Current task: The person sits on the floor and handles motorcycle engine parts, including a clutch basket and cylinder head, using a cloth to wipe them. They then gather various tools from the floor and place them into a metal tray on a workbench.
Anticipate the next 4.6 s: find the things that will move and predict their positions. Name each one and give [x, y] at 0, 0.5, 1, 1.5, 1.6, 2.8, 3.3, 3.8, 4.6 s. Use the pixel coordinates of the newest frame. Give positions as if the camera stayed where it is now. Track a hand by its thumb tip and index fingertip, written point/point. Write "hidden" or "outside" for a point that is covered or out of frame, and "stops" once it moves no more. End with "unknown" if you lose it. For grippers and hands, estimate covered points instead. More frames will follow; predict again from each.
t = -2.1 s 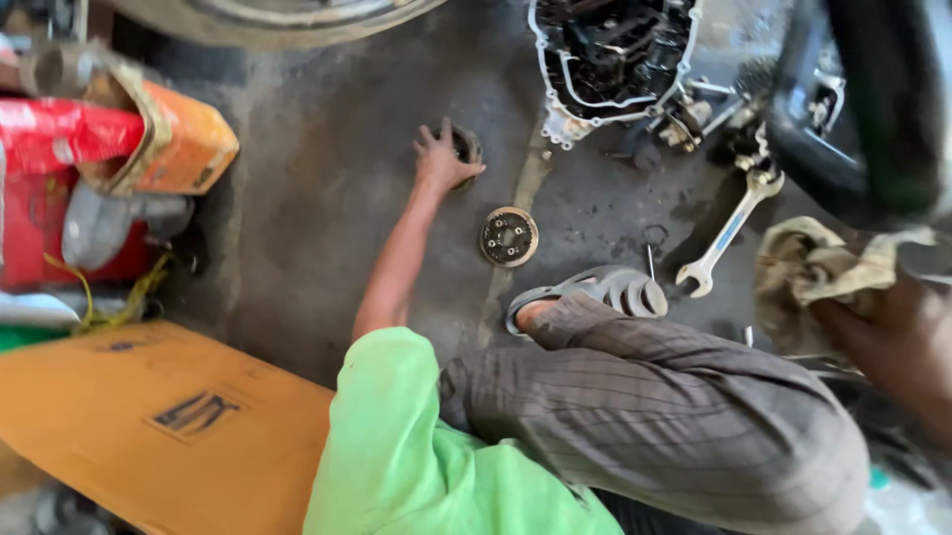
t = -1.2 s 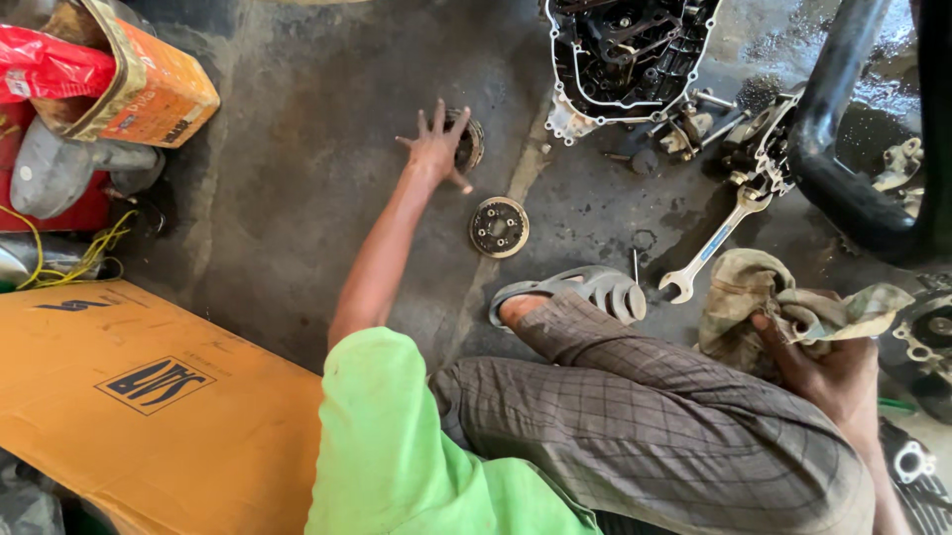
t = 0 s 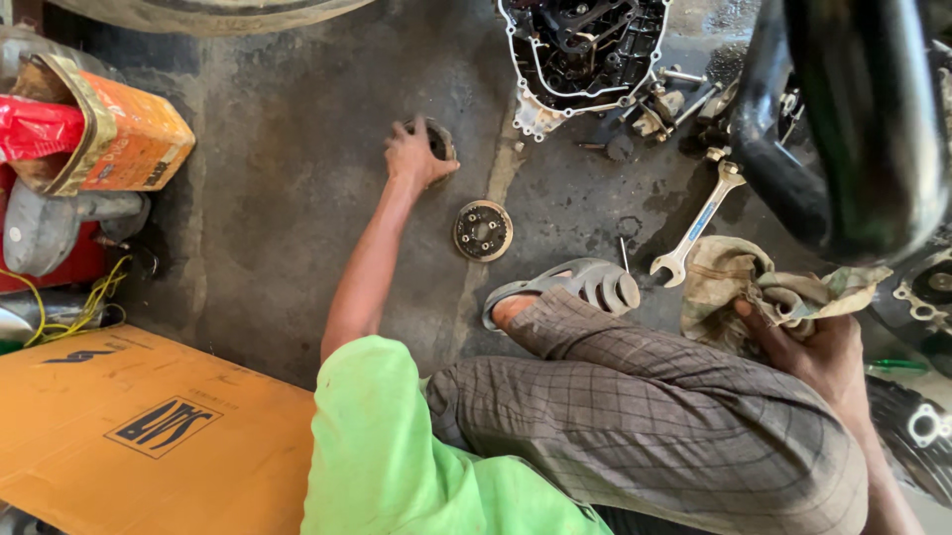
dirty cloth rag: [762, 291] [750, 294] [753, 296] [750, 297] [751, 297] [742, 302] [741, 306] [736, 307] [730, 308]
clutch friction ring: hidden hidden hidden hidden hidden [423, 156] [431, 171] [428, 161] [379, 187]
left hand: [460, 166]/[418, 107] [443, 191]/[444, 115] [433, 184]/[405, 112] [441, 189]/[419, 112] [440, 183]/[414, 108] [437, 178]/[397, 97] [429, 147]/[411, 132] [419, 142]/[413, 125] [398, 121]/[380, 123]
right hand: [744, 310]/[762, 291] [737, 311]/[754, 292] [737, 316]/[756, 295] [732, 319]/[750, 296] [732, 318]/[749, 297] [728, 321]/[739, 305] [729, 321]/[744, 304] [724, 322]/[737, 307] [719, 324]/[728, 308]

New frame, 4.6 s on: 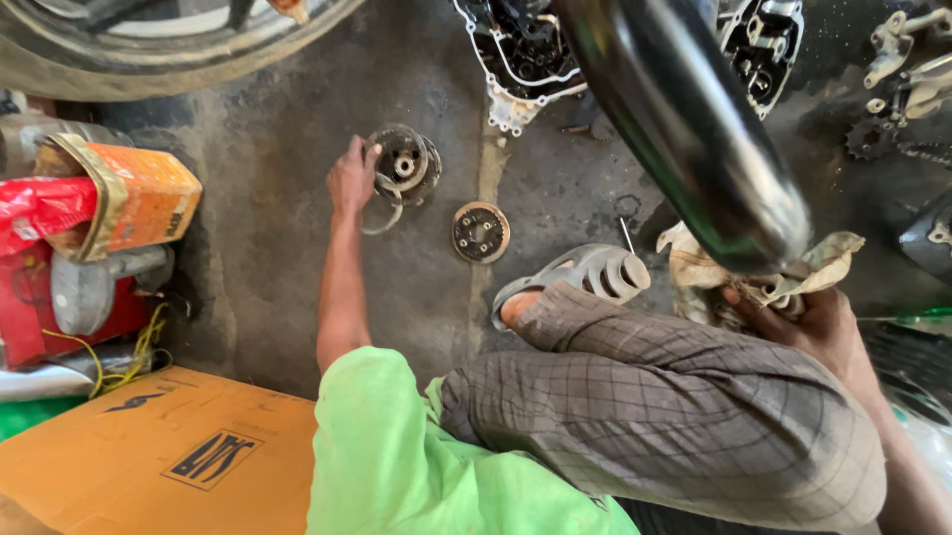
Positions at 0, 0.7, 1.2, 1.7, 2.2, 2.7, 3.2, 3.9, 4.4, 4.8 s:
dirty cloth rag: [744, 279] [745, 273] [732, 278] [712, 293] [779, 283] [777, 284] [779, 280] [786, 282] [791, 272] [779, 281]
clutch friction ring: [375, 205] [377, 228] stops
clutch friction ring: hidden hidden hidden hidden hidden hidden hidden [407, 161] [382, 181] [387, 168]
left hand: [384, 137]/[368, 142] [425, 204]/[380, 131] [430, 210]/[417, 121] [426, 200]/[411, 119] [433, 205]/[415, 119] [425, 204]/[404, 122] [408, 207]/[428, 133] [435, 184]/[380, 129] [369, 185]/[374, 160] [359, 151]/[369, 148]

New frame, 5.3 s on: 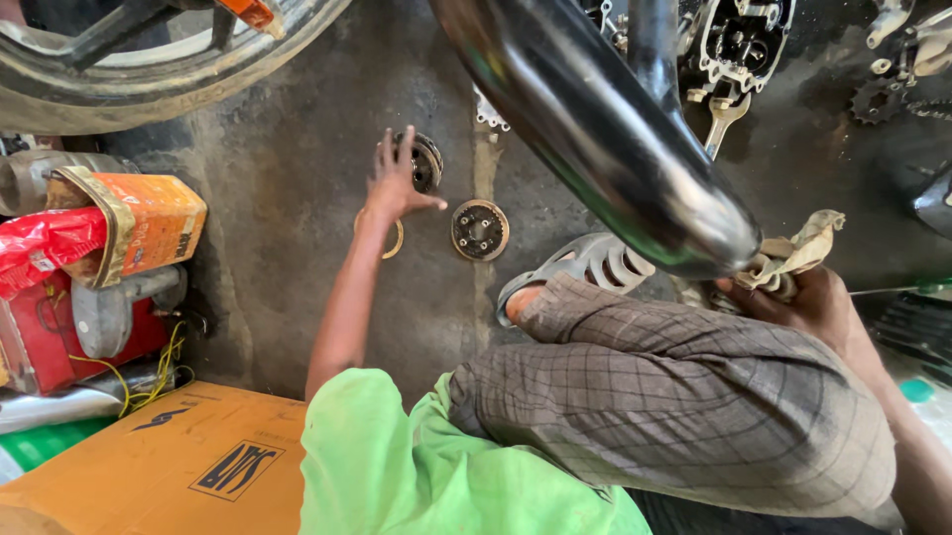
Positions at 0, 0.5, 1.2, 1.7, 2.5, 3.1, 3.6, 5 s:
dirty cloth rag: [785, 260] [769, 263] [757, 261] [752, 265] [739, 267] [738, 266] [739, 266] [608, 124]
left hand: [442, 202]/[402, 123] [430, 198]/[402, 119] [418, 200]/[406, 137] [427, 197]/[397, 126] [430, 197]/[400, 127] [434, 188]/[420, 142] [426, 204]/[377, 123] [413, 239]/[348, 195]
right hand: [727, 288]/[739, 275] [722, 289]/[733, 262] [720, 290]/[732, 263] [719, 292]/[733, 264] [713, 293]/[726, 264] [710, 293]/[721, 269] [714, 295]/[728, 272] [624, 160]/[649, 149]

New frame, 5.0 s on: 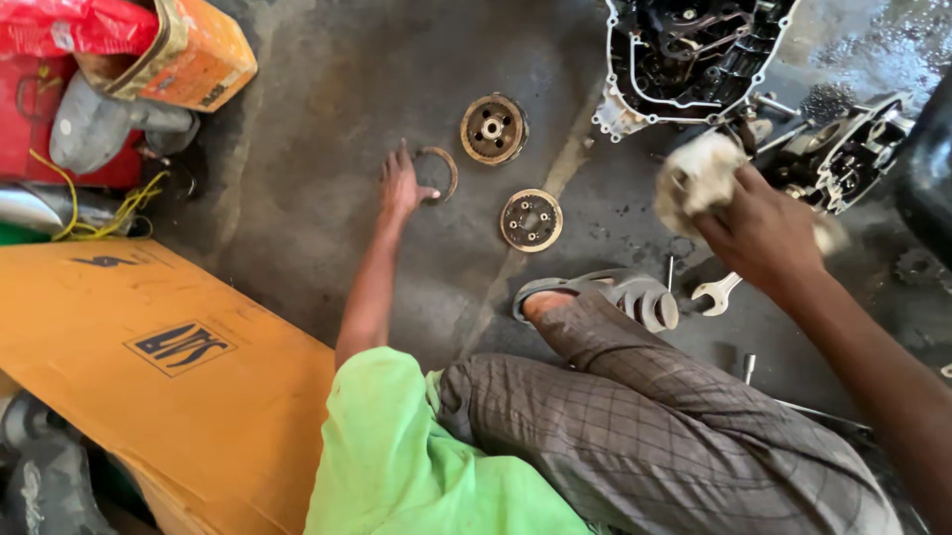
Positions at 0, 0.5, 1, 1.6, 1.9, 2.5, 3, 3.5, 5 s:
dirty cloth rag: [711, 181] [630, 200] [616, 218] [625, 225] [625, 225] [625, 225] [625, 225] [625, 225] [707, 275]
clutch hub with plate stack: [492, 129] [492, 129] [497, 123] [519, 97] stops
round clutch pressure plate: [531, 220] [531, 220] [531, 220] [531, 220] [532, 225] [537, 162] [515, 91] stops
left hand: [445, 198]/[404, 127] [472, 182]/[429, 111] [514, 165]/[521, 73] [560, 159]/[547, 87] [542, 200]/[531, 184] [527, 151]/[510, 118] [475, 204]/[458, 174] [461, 153]/[446, 143] [645, 308]/[655, 303]
right hand: [691, 219]/[714, 220] [599, 255]/[614, 211] [616, 248]/[639, 208] [626, 224]/[646, 200] [578, 213]/[585, 199] [557, 162]/[560, 178] [549, 134]/[552, 143] [583, 157]/[582, 160] [667, 349]/[667, 304]

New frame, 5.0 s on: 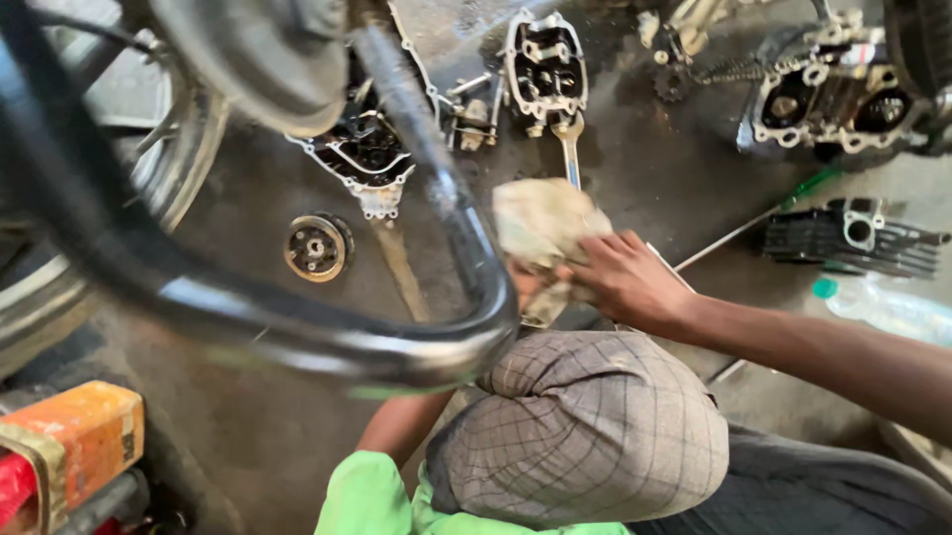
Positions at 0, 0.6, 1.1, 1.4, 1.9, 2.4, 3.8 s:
dirty cloth rag: [547, 238] [610, 330] [565, 337] [537, 356] [520, 291] [629, 315] [573, 360]
silver cylinder head cover: [544, 68] [544, 68] [544, 68] [544, 68] [544, 68] [544, 68] [418, 23]
left hand: [552, 286]/[557, 272] [572, 321]/[591, 298] [529, 338]/[542, 331] [529, 366]/[525, 350] [529, 271]/[518, 269] [604, 272]/[611, 249] [378, 12]/[380, 9]
right hand: [593, 299]/[558, 270] [619, 351]/[613, 319] [593, 361]/[590, 315] [610, 267]/[622, 258] [699, 231]/[711, 227] [653, 287]/[649, 275] [585, 322]/[577, 319]

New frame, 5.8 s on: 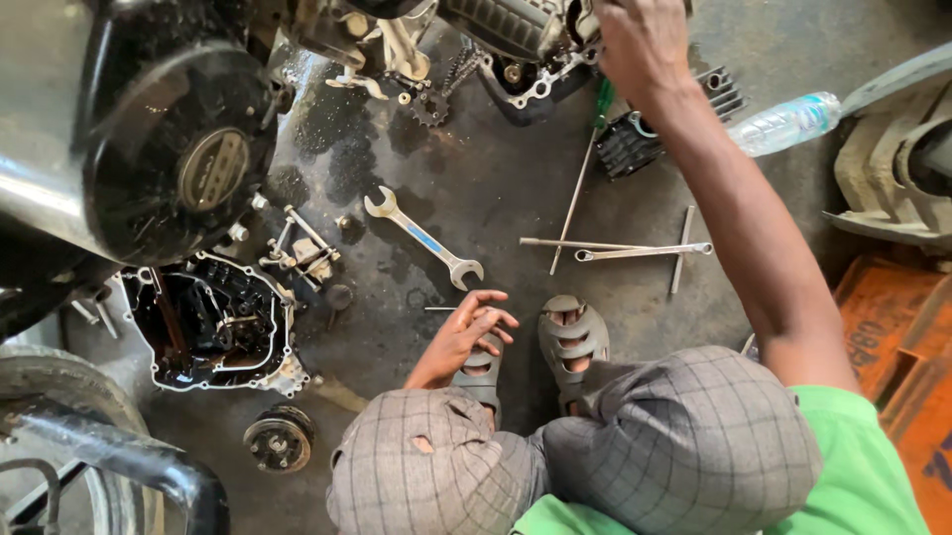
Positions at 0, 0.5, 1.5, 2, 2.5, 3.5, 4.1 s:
dirty cloth rag: [591, 27] [575, 75] [535, 355] [533, 353] [530, 354] [525, 354] [523, 349]
left hand: [496, 312]/[505, 298] [500, 292]/[509, 276] [518, 103]/[518, 89] [494, 96]/[496, 99] [445, 64]/[440, 65] [510, 92]/[504, 93] [556, 93]/[546, 100]
right hand: [619, 29]/[601, 1] [554, 110]/[552, 72] [524, 351]/[529, 345] [521, 344]/[527, 341] [519, 343]/[528, 341] [513, 341]/[520, 336] [511, 337]/[521, 333]

